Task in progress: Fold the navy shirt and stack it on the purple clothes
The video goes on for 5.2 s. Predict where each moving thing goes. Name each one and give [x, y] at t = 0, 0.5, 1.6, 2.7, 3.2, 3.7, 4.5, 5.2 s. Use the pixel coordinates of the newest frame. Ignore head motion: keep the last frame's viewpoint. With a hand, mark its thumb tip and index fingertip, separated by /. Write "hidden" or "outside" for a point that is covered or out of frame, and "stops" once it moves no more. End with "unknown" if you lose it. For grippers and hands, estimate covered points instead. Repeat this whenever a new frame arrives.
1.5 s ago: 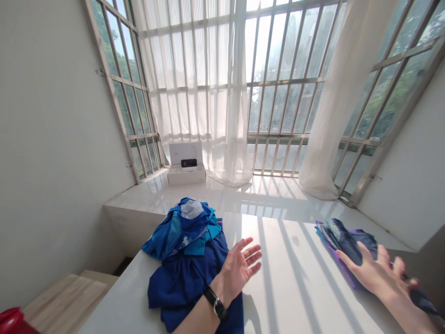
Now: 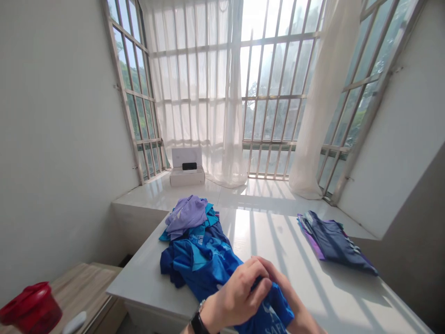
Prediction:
bright blue T-shirt with white logo: [233, 276] [230, 285] [224, 302] hidden [254, 314] [255, 307] [255, 292] [248, 322]
right hand: [264, 292]/[259, 263] [258, 272]/[256, 267] [283, 310]/[282, 308] unknown

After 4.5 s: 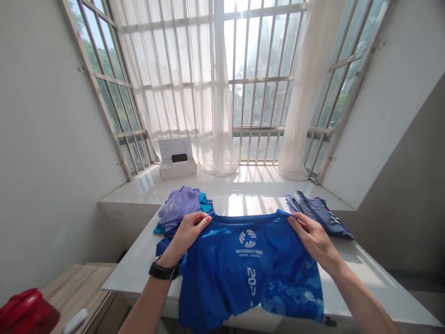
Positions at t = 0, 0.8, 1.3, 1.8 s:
bright blue T-shirt with white logo: [249, 269] [244, 295] [250, 287] [256, 282]
left hand: [214, 216]/[212, 224] [177, 266]/[178, 267] [103, 279]/[102, 269] [149, 243]/[131, 216]

